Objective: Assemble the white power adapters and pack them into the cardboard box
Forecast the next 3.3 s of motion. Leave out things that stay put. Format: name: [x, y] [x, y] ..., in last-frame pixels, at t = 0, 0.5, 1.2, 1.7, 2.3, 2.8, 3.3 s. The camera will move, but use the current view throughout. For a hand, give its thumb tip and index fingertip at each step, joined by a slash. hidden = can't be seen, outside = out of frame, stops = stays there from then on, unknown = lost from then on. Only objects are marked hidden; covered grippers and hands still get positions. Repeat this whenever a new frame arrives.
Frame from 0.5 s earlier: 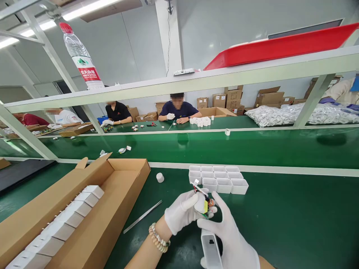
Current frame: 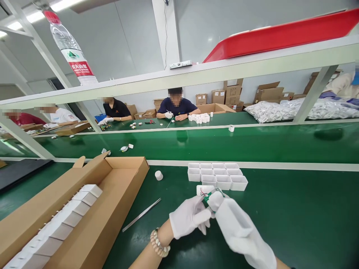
white plastic adapter shell: [231, 222] [234, 232] [229, 223] [225, 218] [231, 224] [220, 217] [221, 219]
circuit board with wired white plug cover: [209, 197] [208, 215] [205, 207] [202, 204] [201, 203] [208, 219] [212, 229]
left hand: [211, 211]/[216, 208] [218, 237]/[221, 205] [215, 229]/[213, 192] [210, 218]/[208, 183] [210, 215]/[209, 191] [217, 241]/[211, 197] [222, 248]/[220, 205]
right hand: [229, 244]/[216, 208] [258, 262]/[216, 228] [241, 244]/[215, 217] [233, 233]/[214, 214] [249, 253]/[216, 216] [211, 220]/[210, 199] [217, 209]/[211, 202]

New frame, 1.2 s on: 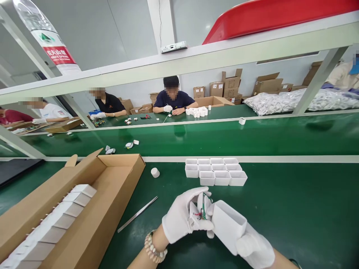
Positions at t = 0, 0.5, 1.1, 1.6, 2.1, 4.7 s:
white plastic adapter shell: [228, 226] [225, 221] [231, 227] [219, 217] [220, 219] [221, 220]
circuit board with wired white plug cover: [202, 208] [199, 205] [199, 204] [206, 223] [211, 231] [212, 230]
left hand: [214, 233]/[211, 191] [208, 219]/[205, 182] [207, 217]/[206, 191] [215, 246]/[208, 198] [221, 252]/[219, 207] [223, 249]/[222, 208]
right hand: [243, 252]/[214, 219] [233, 238]/[212, 216] [251, 262]/[214, 218] [209, 221]/[208, 197] [215, 209]/[209, 201] [215, 212]/[209, 205]

